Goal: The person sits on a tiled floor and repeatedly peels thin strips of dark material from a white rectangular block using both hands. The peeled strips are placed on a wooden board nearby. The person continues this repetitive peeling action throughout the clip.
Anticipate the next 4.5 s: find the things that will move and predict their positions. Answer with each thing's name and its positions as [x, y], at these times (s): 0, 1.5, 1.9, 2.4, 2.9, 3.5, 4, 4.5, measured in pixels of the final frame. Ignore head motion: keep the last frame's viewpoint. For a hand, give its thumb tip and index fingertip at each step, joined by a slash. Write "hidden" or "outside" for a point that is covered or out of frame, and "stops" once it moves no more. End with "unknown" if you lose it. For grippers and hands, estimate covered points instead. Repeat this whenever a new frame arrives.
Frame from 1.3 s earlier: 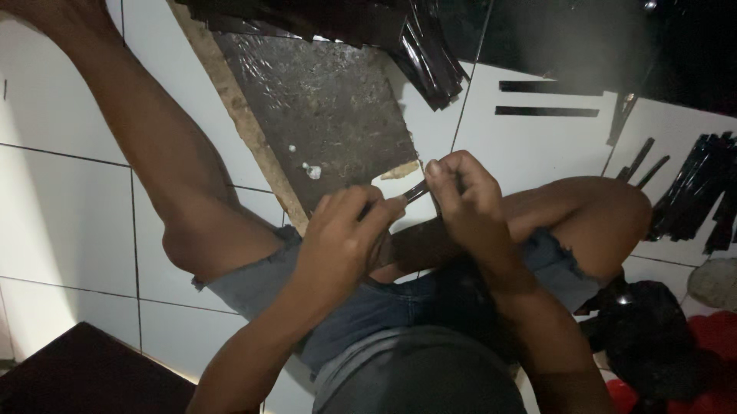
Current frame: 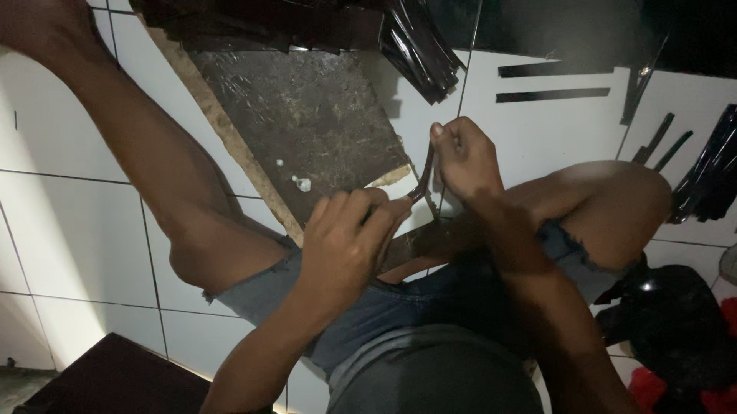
thin dark glossy strip: [424, 179] [511, 74] [451, 59] hidden hidden hidden hidden hidden
thin dark glossy strip: hidden hidden hidden hidden [304, 172] [332, 231] [338, 228] [344, 234]
left hand: [400, 217]/[404, 200] [408, 219]/[420, 182] [414, 225]/[422, 189] [416, 231]/[418, 199] [352, 230]/[348, 205] [383, 261]/[360, 213] [378, 232]/[383, 210] [371, 253]/[388, 226]
right hand: [436, 125]/[437, 143] [586, 16]/[589, 9] [467, 49]/[467, 38] [369, 55]/[369, 15] [410, 194]/[375, 170] [408, 216]/[394, 195] [416, 220]/[403, 201] [436, 229]/[415, 215]

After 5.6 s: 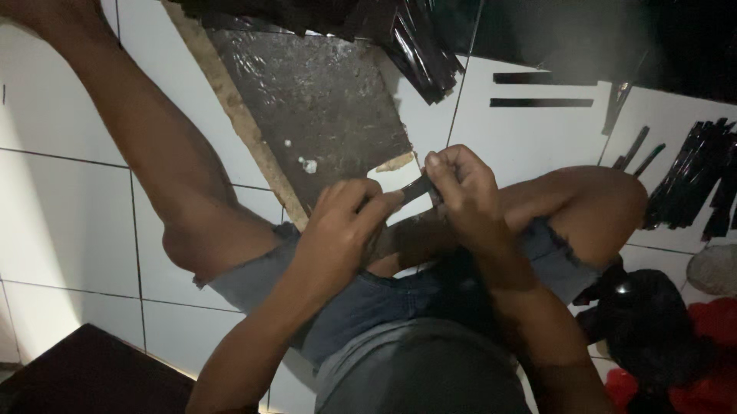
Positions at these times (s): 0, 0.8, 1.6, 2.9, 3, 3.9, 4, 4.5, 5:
thin dark glossy strip: [405, 194] [416, 191] [418, 178] [362, 201] [356, 212] [331, 225] [331, 223] [339, 230] [388, 210]
left hand: [383, 219]/[400, 195] [391, 216]/[402, 196] [401, 224]/[413, 201] [376, 225]/[379, 192] [382, 229]/[382, 196] [370, 231]/[383, 208] [372, 234]/[383, 208] [388, 237]/[388, 209] [365, 243]/[378, 214]
right hand: [432, 160]/[429, 176] [430, 138]/[430, 154] [438, 132]/[433, 145] [423, 201]/[417, 179] [412, 203]/[406, 184] [418, 218]/[404, 203] [415, 227]/[404, 205] [433, 193]/[424, 183] [414, 179]/[415, 190]

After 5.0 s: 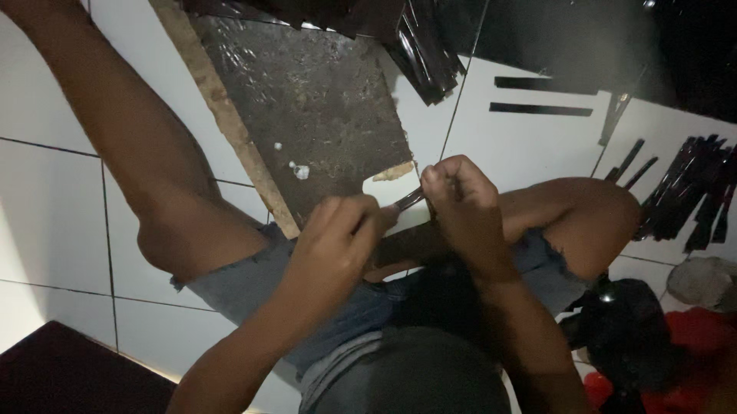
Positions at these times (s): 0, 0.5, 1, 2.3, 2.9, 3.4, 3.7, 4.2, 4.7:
thin dark glossy strip: [401, 205] [412, 202] [415, 198] [417, 176] [483, 128] [436, 74] [426, 68] hidden hidden
left hand: [376, 240]/[392, 210] [389, 231]/[403, 205] [386, 228]/[406, 202] [405, 222]/[414, 201] [409, 228]/[422, 194] [416, 235]/[427, 201] [413, 238]/[423, 207] [181, 16]/outside [274, 6]/outside
right hand: [428, 172]/[428, 184] [428, 166]/[426, 178] [426, 152]/[426, 167] [422, 126]/[422, 141] [582, 92]/[561, 106] [457, 76]/[466, 68] [460, 99]/[463, 94] [455, 164]/[469, 145] [492, 160]/[507, 144]

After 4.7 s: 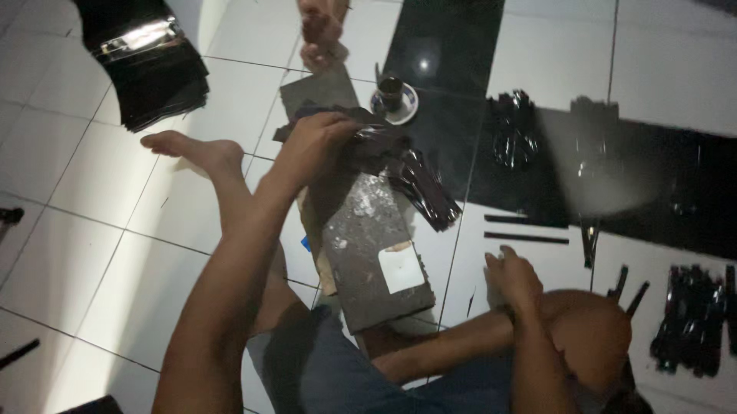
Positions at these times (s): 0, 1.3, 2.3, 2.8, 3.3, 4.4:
thin dark glossy strip: hidden [356, 247] [401, 251] [412, 255] [418, 251] [406, 222]
left hand: [343, 141]/[360, 125] [371, 259]/[382, 236] [378, 263]/[391, 245] [381, 263]/[392, 249] [384, 265]/[396, 246] [396, 237]/[403, 218]
right hand: [487, 256]/[502, 250] [410, 245]/[397, 230] [422, 237]/[424, 246] [430, 230]/[431, 243] [435, 227]/[435, 241] [390, 319]/[399, 312]

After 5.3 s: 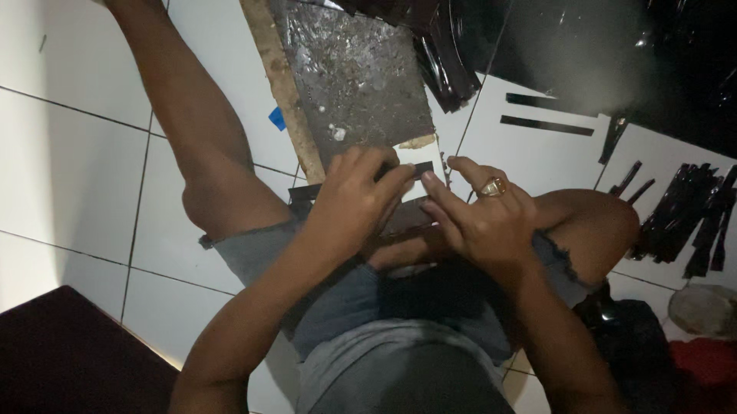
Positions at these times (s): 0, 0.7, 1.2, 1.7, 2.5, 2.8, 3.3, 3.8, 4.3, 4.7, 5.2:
thin dark glossy strip: [362, 182] [355, 183] [358, 184] [414, 178] [427, 179] [430, 178] [431, 171] [432, 169] [429, 167] [444, 151] [537, 98]
left hand: [403, 190]/[409, 170] [405, 190]/[411, 170] [394, 199]/[411, 170] [391, 199]/[413, 171] [399, 200]/[419, 175] [402, 200]/[424, 173] [410, 198]/[425, 175] [416, 197]/[424, 178] [411, 208]/[423, 188] [418, 201]/[431, 177] [416, 192]/[429, 168]
right hand: [426, 205]/[426, 178] [433, 184]/[426, 165] [452, 191]/[435, 172] [437, 159]/[438, 169] [439, 149]/[436, 166] [439, 149]/[436, 161] [436, 139]/[433, 154] [439, 133]/[438, 150] [439, 136]/[436, 152] [463, 125]/[455, 136] [568, 73]/[573, 68]

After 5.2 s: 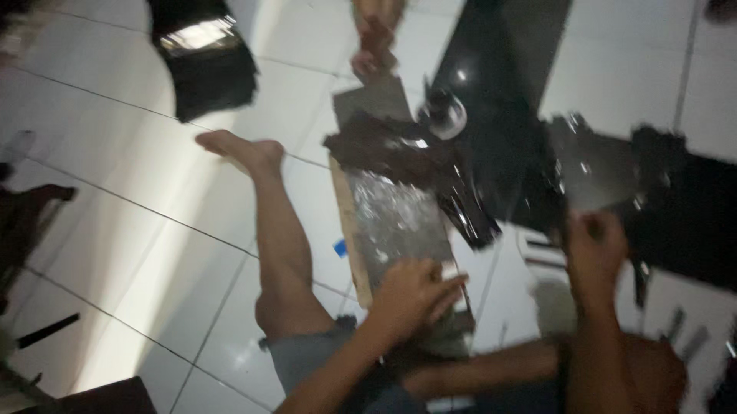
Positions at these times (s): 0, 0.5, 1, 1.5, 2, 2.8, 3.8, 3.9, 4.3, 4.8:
thin dark glossy strip: [553, 230] [470, 212] hidden hidden hidden hidden hidden hidden hidden hidden
thin dark glossy strip: hidden hidden hidden [399, 197] [408, 306] [413, 282] [418, 284] [417, 283] [457, 282] [465, 284]
left hand: [455, 292]/[464, 272] [456, 300]/[465, 282] [458, 293]/[467, 278] [452, 295]/[457, 280] [435, 308]/[440, 291] [448, 291]/[447, 273] [451, 288]/[453, 277] [453, 288]/[455, 276] [442, 290]/[458, 274] [442, 290]/[456, 276]
right hand: [572, 212]/[577, 209] [485, 225]/[490, 222] [421, 172]/[427, 152] [439, 211]/[426, 196] [467, 303]/[456, 282] [476, 285]/[469, 271] [498, 286]/[476, 271] [491, 275]/[485, 266] [477, 267]/[477, 277] [483, 264]/[481, 275]

